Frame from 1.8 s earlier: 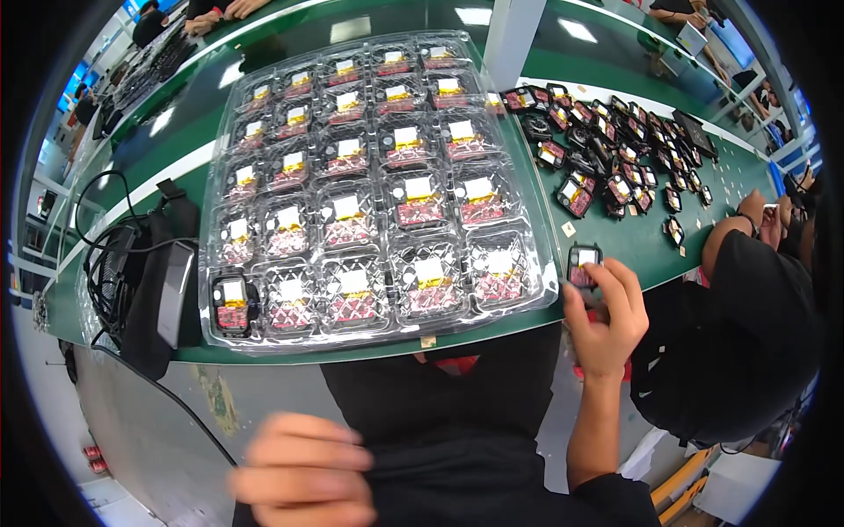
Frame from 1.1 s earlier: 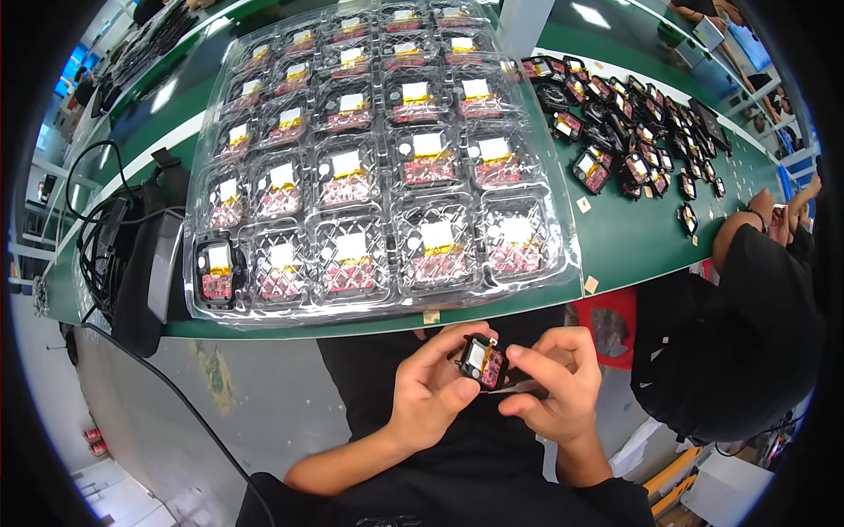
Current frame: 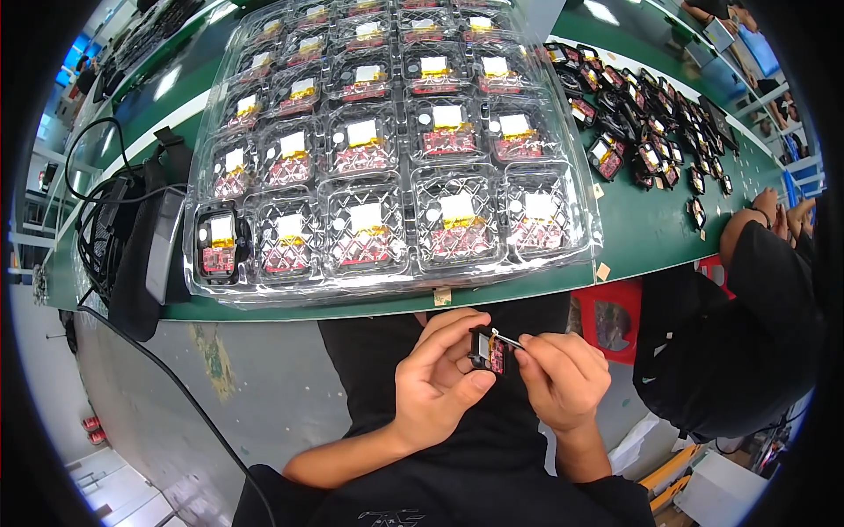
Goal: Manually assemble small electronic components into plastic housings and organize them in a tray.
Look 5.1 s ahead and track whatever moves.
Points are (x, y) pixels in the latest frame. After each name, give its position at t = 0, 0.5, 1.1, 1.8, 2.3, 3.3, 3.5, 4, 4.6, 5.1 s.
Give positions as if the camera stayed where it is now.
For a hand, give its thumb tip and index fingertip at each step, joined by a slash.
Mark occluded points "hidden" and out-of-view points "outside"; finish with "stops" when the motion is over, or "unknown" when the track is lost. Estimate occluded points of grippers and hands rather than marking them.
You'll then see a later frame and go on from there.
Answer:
black watch housing with red circuit board: (489, 352) (486, 354) (488, 356) (281, 340) (269, 211) (279, 237) stops
black watch housing with red circuit board: (607, 154) (607, 154) (607, 154) (607, 154) (593, 173) (513, 374) (499, 371) (477, 361) (484, 364) (477, 356)
metal tweezers: (512, 343) (507, 346) (505, 350) (569, 242) (599, 175) (560, 371) (545, 366) (500, 349) stops
left hand: (492, 378)/(481, 317) (489, 378)/(479, 318) (489, 377)/(477, 320) (268, 341)/(266, 265) (249, 228)/(270, 187) (519, 414)/(512, 330) (506, 409)/(499, 333) (484, 399)/(467, 327) (489, 399)/(478, 333) (488, 385)/(473, 325)
right hand: (515, 348)/(526, 338) (513, 350)/(521, 344) (510, 355)/(519, 347) (596, 188)/(626, 161) (578, 189)/(604, 175) (498, 403)/(526, 342) (496, 399)/(512, 333) (513, 354)/(519, 345) (507, 356)/(515, 346) (505, 353)/(511, 341)

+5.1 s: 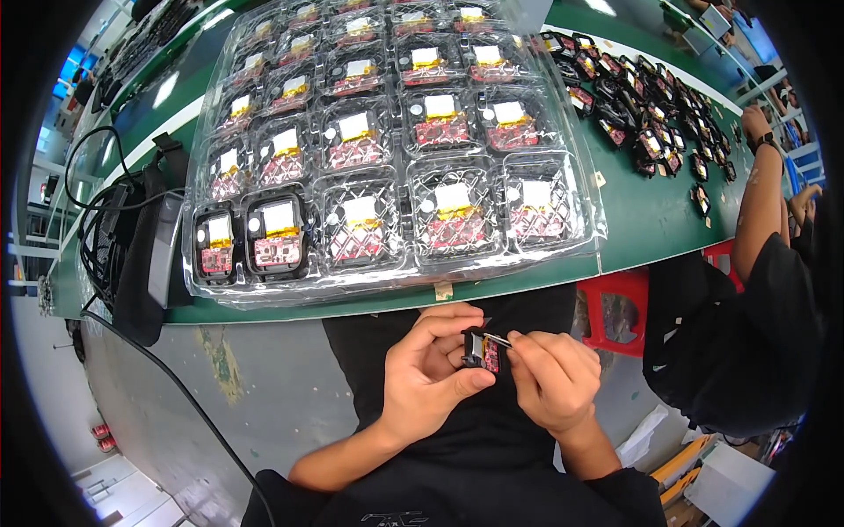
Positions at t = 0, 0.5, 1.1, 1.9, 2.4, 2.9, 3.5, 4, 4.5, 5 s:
black watch housing with red circuit board: (481, 352) (482, 354) (485, 359) (404, 396) (348, 205) (361, 219) stops
black watch housing with red circuit board: hidden hidden hidden hidden (644, 168) (663, 186) (515, 391) (479, 351) stops
metal tweezers: (501, 340) (502, 343) (505, 347) (644, 240) (639, 188) (633, 256) (586, 411) (518, 344) (509, 341) (506, 346)
left hand: (493, 381)/(477, 320) (493, 383)/(479, 324) (496, 385)/(481, 326) (422, 437)/(406, 352) (317, 189)/(322, 139) (419, 289)/(360, 162) (519, 440)/(506, 313) (482, 392)/(471, 308) (492, 393)/(481, 318) unknown
right hand: (511, 347)/(516, 335) (514, 350)/(519, 339) (516, 353)/(520, 343) (622, 220)/(642, 194) (632, 171)/(648, 162) (636, 197)/(679, 184) (502, 441)/(557, 363) (522, 347)/(527, 324) (521, 345)/(526, 336) (512, 349)/(522, 340)

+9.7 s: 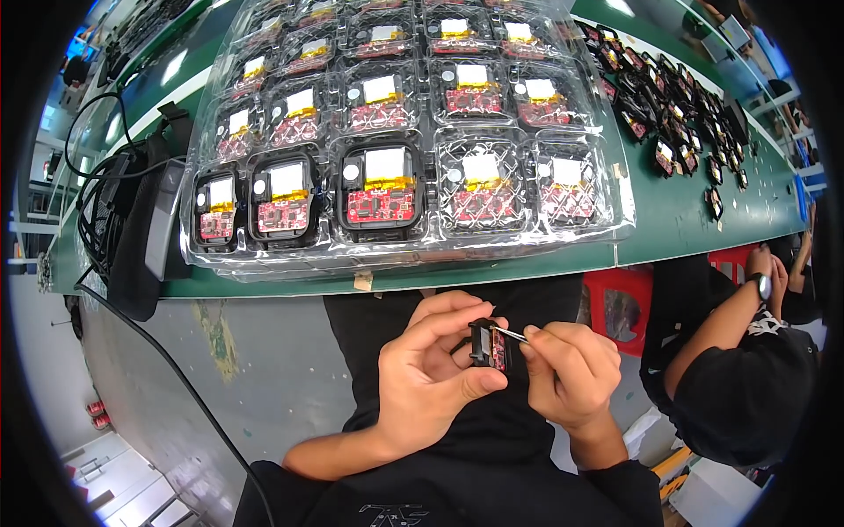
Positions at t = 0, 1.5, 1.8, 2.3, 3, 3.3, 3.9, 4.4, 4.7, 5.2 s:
black watch housing with red circuit board: (489, 347) (487, 158) (483, 191) (476, 187) stops
black watch housing with red circuit board: (663, 157) (656, 165) (656, 167) (638, 267) (507, 332) (508, 335) (510, 340) (515, 390) (596, 307) (567, 183)
black watch housing with red circuit board: hidden hidden hidden (655, 162) (655, 162) (655, 162) (655, 162) (655, 162) (655, 162) (652, 185)
metal tweezers: (512, 335) (661, 195) (660, 199) (661, 320) (533, 331) (530, 322) (527, 326) (646, 257) (653, 194) (653, 208)
left hand: (503, 387)/(488, 308) (465, 165)/(491, 100) (489, 204)/(480, 147) (569, 435)/(589, 360) (509, 382)/(503, 294) (512, 381)/(505, 298) (514, 388)/(510, 308) (508, 460)/(517, 353) (563, 323)/(612, 270) (575, 265)/(581, 160)
right hand: (522, 343)/(530, 329) (646, 176)/(663, 168) (648, 178)/(663, 171) (608, 299)/(670, 258) (529, 333)/(544, 320) (537, 325)/(545, 313) (529, 334)/(541, 319) (623, 232)/(640, 211) (636, 179)/(657, 169) (640, 183)/(654, 180)

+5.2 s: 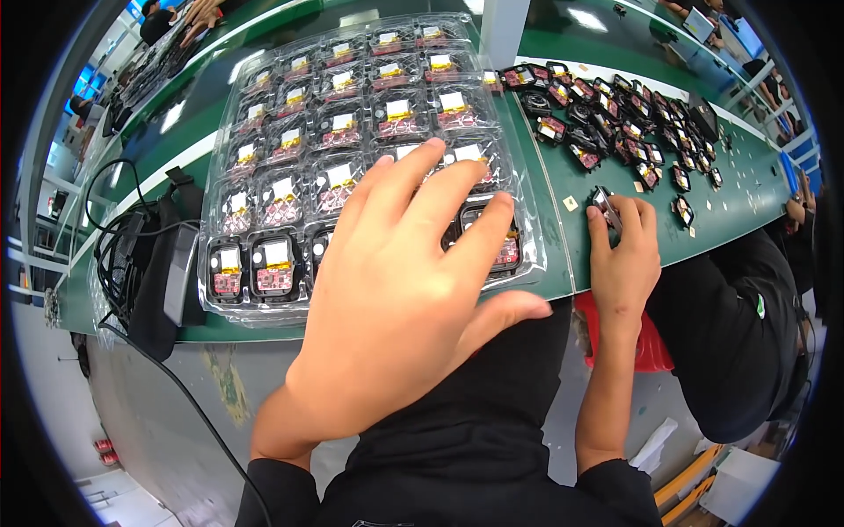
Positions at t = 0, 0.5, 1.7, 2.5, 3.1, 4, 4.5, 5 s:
black watch housing with red circuit board: (604, 211) (591, 267) (479, 350) (475, 356) (472, 357) (310, 378) (228, 204) (241, 209)
black watch housing with red circuit board: (584, 155) (584, 155) (584, 155) (584, 155) (584, 155) (584, 155) (582, 186) (590, 194)
metal tweezers: (613, 231) (622, 300) (505, 338) (501, 344) (547, 290) (600, 215) (595, 209) (620, 234)
left hand: (510, 299)/(500, 212) (555, 389)/(555, 316) (474, 370)/(474, 318) (471, 373)/(471, 325) (462, 372)/(464, 324) (274, 390)/(304, 334) (221, 193)/(222, 174) (234, 201)/(233, 179)
right hand: (597, 209)/(613, 204) (566, 288)/(616, 253) (505, 341)/(518, 332) (502, 346)/(513, 340) unknown

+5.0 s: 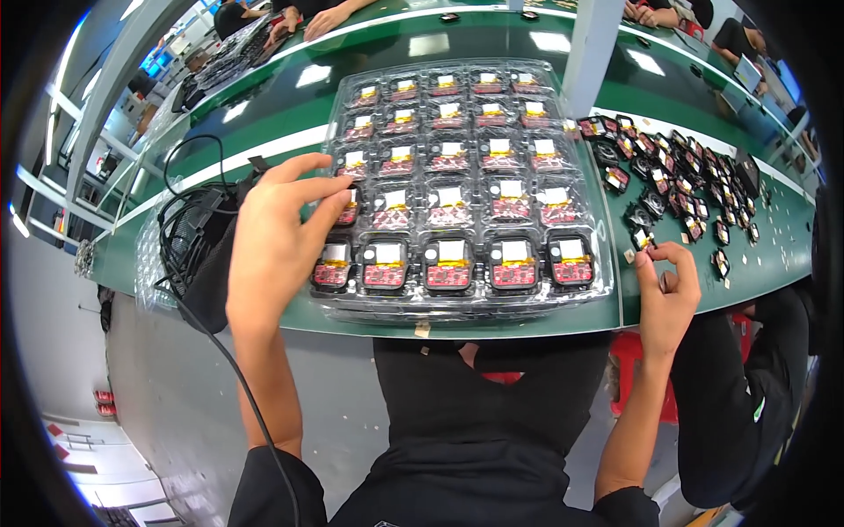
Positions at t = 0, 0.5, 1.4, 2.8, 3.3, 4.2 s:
black watch housing with red circuit board: (642, 238) (564, 377) (516, 372) (494, 396) (395, 201) (381, 205)
black watch housing with red circuit board: (638, 217) (638, 217) (638, 217) (638, 217) (635, 241) (581, 358)
metal tweezers: (663, 277) (606, 414) (534, 369) (622, 353) (647, 259) (636, 357)
left hand: (336, 197)/(337, 177) (541, 438)/(536, 346) (514, 408)/(517, 348) (486, 439)/(490, 356) (379, 191)/(377, 155) (522, 446)/(531, 388)
right hand: (640, 259)/(654, 258) (541, 423)/(578, 382) (545, 374)/(547, 361) (603, 329)/(610, 312) (634, 245)/(647, 233) (603, 346)/(583, 346)

